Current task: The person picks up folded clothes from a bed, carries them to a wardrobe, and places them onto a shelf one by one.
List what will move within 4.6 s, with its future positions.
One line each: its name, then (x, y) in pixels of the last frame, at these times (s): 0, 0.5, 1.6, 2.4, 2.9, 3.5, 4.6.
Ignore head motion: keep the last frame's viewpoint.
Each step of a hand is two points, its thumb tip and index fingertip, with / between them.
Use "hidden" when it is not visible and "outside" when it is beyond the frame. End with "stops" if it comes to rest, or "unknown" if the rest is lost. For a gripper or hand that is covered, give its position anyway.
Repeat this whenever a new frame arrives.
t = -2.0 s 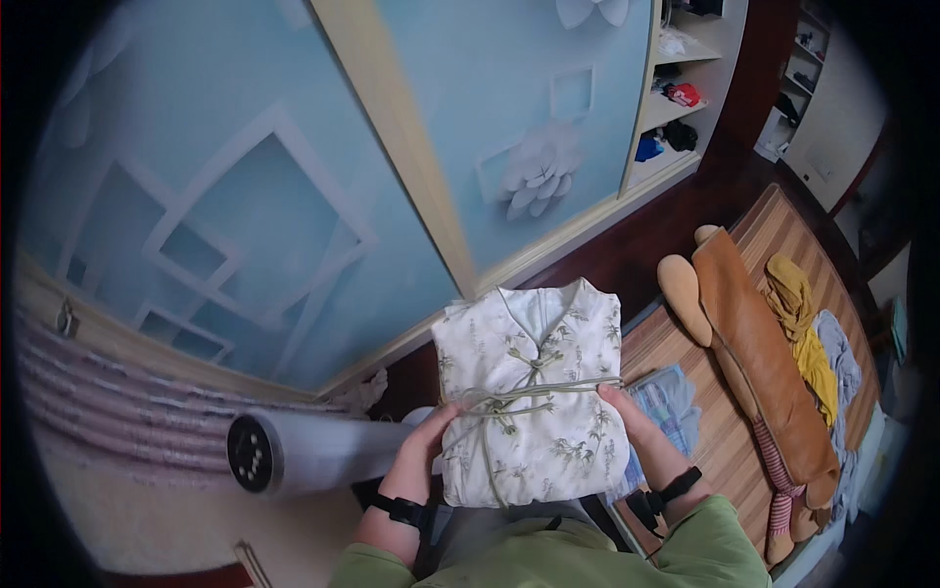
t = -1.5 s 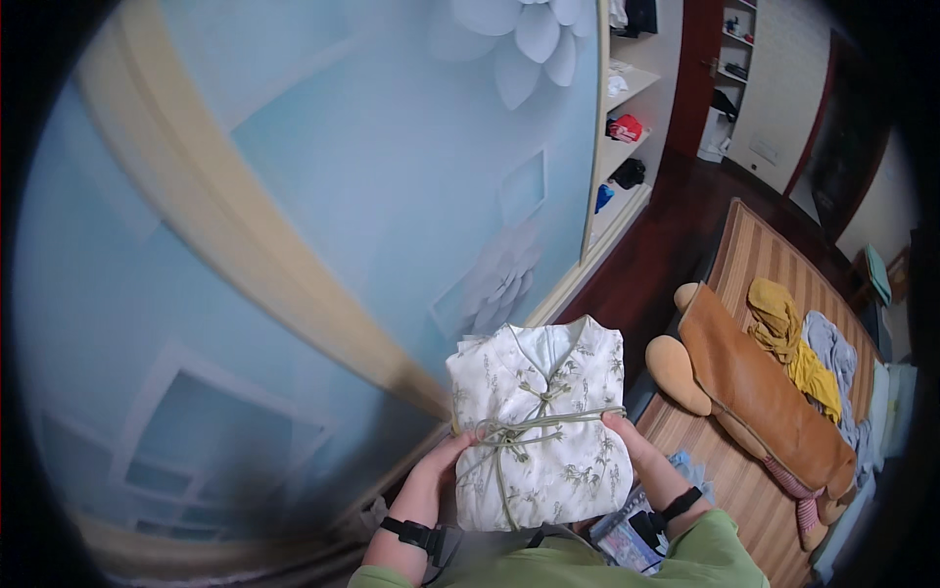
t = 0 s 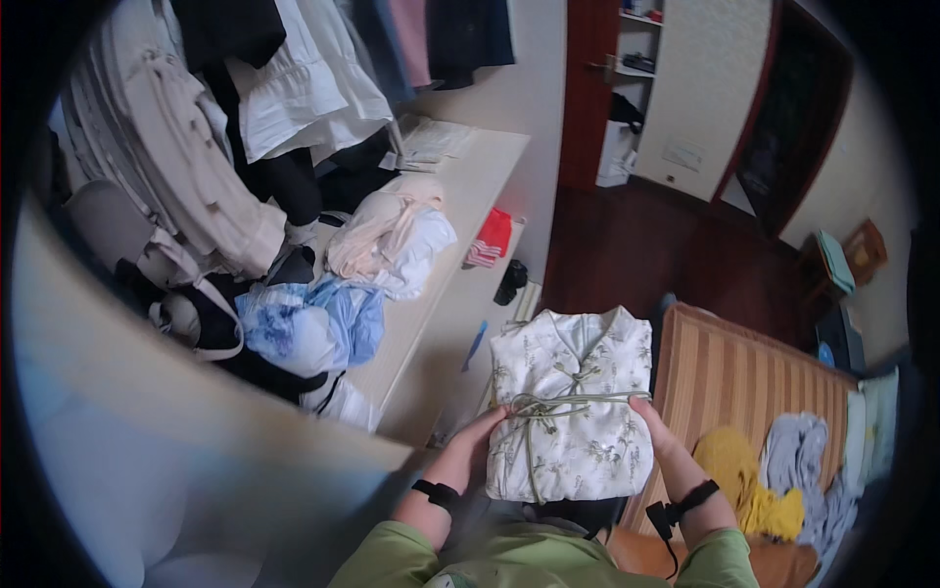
folded clothes stack with white floral top: (570, 407) (473, 322) (469, 374) (410, 377) (427, 373) (369, 397) (361, 403)
left hand: (509, 407)/(522, 409) (437, 363)/(454, 354) (452, 398)/(457, 392) (400, 414)/(404, 402) (442, 427)/(442, 418) (397, 408)/(389, 415) (403, 393)/(390, 397)
right hand: (633, 397)/(611, 401) (506, 306)/(501, 322) unknown

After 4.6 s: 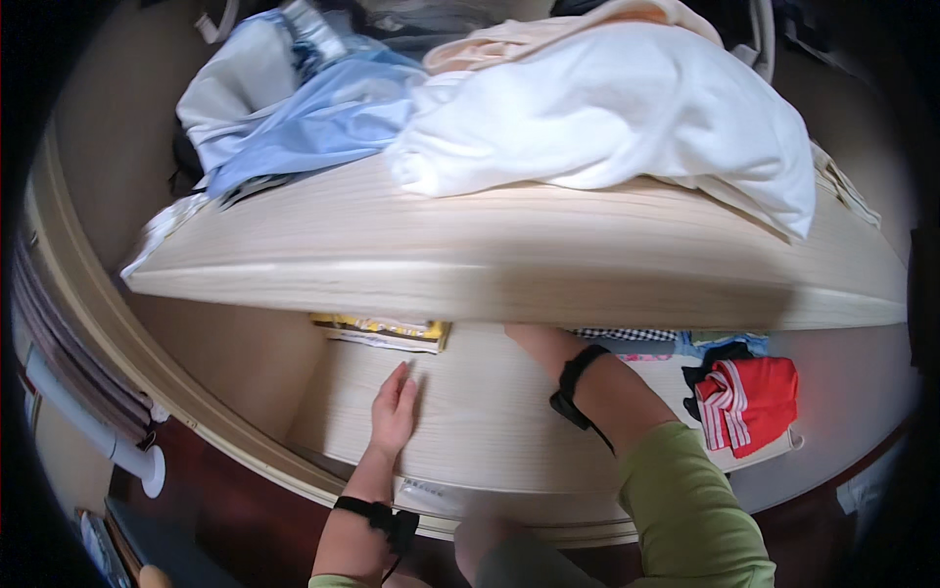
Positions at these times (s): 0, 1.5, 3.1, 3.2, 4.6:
folded clothes stack with white floral top: (385, 329) (357, 341) hidden hidden hidden
left hand: (411, 383)/(403, 367) (366, 519)/(365, 502) unknown
right hand: (504, 322)/(505, 295) (405, 548)/(379, 538) unknown

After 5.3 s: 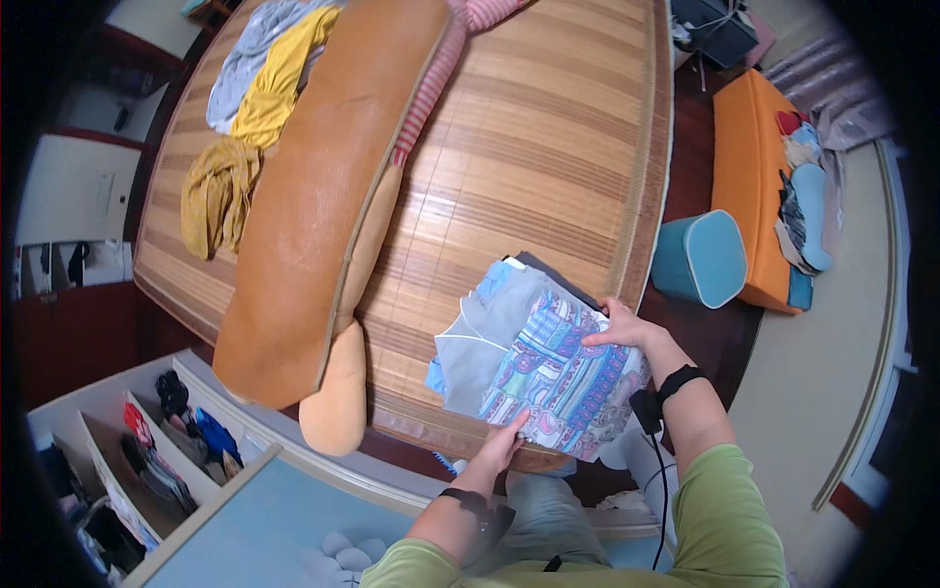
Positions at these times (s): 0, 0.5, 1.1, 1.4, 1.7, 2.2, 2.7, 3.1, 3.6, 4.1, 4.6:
folded clothes stack with blue patterned top: (540, 357) (532, 365) (517, 393) (487, 442) (371, 495) (212, 509) (153, 460) (155, 472) (179, 468) (200, 455) (198, 489)
left hand: (526, 416)/(513, 410) (513, 412)/(520, 407) (493, 443)/(490, 419) (459, 487)/(449, 447) (355, 536)/(350, 492) (222, 547)/(215, 517) (171, 491)/(176, 480) (177, 493)/(182, 486) (202, 503)/(211, 500) (221, 493)/(230, 495) (212, 498)/(226, 501)
right hand: (585, 346)/(601, 303) (583, 348)/(586, 327) (576, 391)/(576, 353) (556, 449)/(557, 397) (438, 525)/(445, 450) (216, 516)/(214, 470) (132, 450)/(136, 423) (133, 464)/(137, 453) (169, 474)/(177, 472) (188, 464)/(193, 464) (184, 474)/(191, 479)

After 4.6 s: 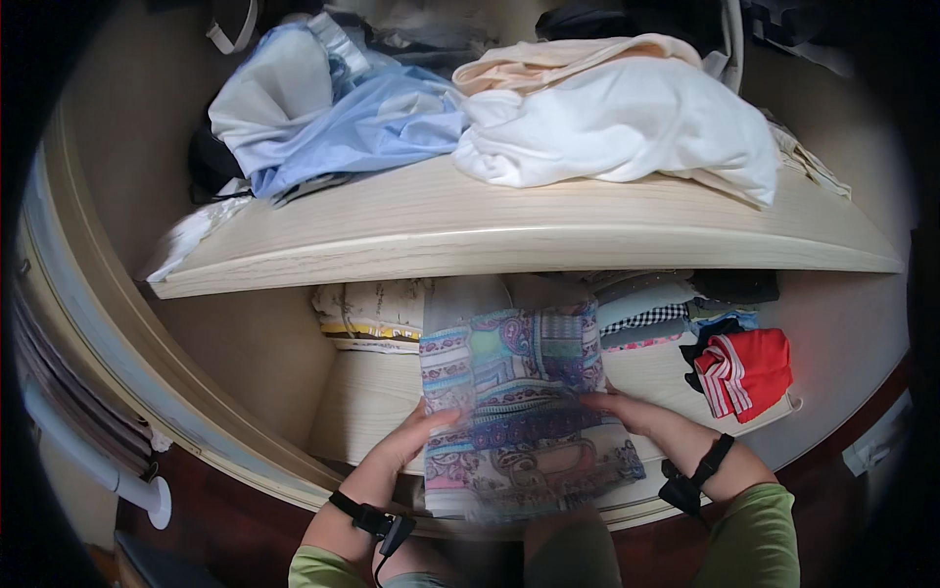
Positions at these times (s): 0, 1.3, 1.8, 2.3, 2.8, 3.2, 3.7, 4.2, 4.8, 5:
folded clothes stack with blue patterned top: (521, 394) (537, 382) (516, 390) (521, 369) (531, 360) (537, 334) (529, 317) (534, 321) (538, 326) (530, 320)
left hand: (456, 414)/(450, 397) (470, 340)/(446, 315) (459, 311)/(462, 308) (457, 315)/(463, 319) (484, 394)/(452, 373) (500, 324)/(477, 289) (482, 315)/(463, 294) (516, 354)/(506, 291) (512, 366)/(509, 294) (553, 366)/(562, 292)
right hand: (582, 401)/(577, 375) (555, 313)/(543, 316) (573, 299)/(568, 287) (569, 294)/(572, 282) (581, 379)/(597, 358) (572, 356)/(579, 338) (569, 315)/(582, 290) (554, 359)/(548, 293) (581, 343)/(576, 297) (603, 330)/(589, 307)

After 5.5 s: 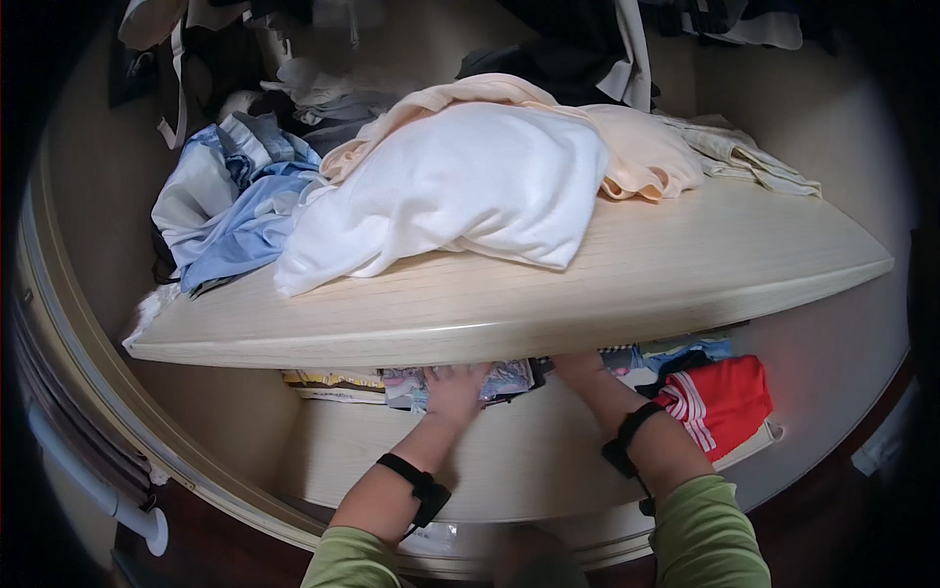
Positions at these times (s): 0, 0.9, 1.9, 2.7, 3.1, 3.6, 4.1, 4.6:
left hand: (482, 405)/(493, 353) (494, 510)/(493, 449) (415, 525)/(419, 495) (104, 508)/(105, 474) (50, 329)/(62, 297) (47, 337)/(75, 284) unknown
right hand: (548, 347)/(543, 325) (510, 489)/(498, 445) (513, 548)/(476, 510) unknown

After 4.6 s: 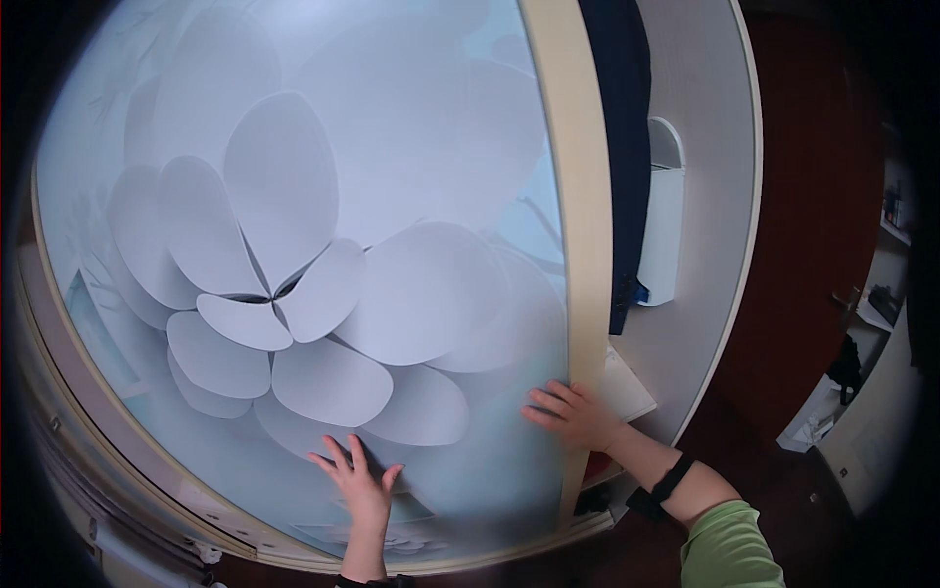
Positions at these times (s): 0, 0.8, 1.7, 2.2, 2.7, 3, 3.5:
blue sliding wardrobe door with flower print: (294, 309) (323, 290) (342, 321) (301, 369) (277, 377) (422, 305) (422, 305)
left hand: (399, 472)/(350, 434) (403, 471)/(362, 430) (396, 493)/(374, 456) (328, 564)/(306, 535) outside/(279, 577) outside/(281, 582) (377, 573)/(379, 556)
right hand: (552, 423)/(528, 409) (568, 423)/(540, 408) (595, 421)/(571, 406) (618, 427)/(602, 402) (565, 463)/(564, 433) (514, 512)/(504, 480) outside/(641, 559)

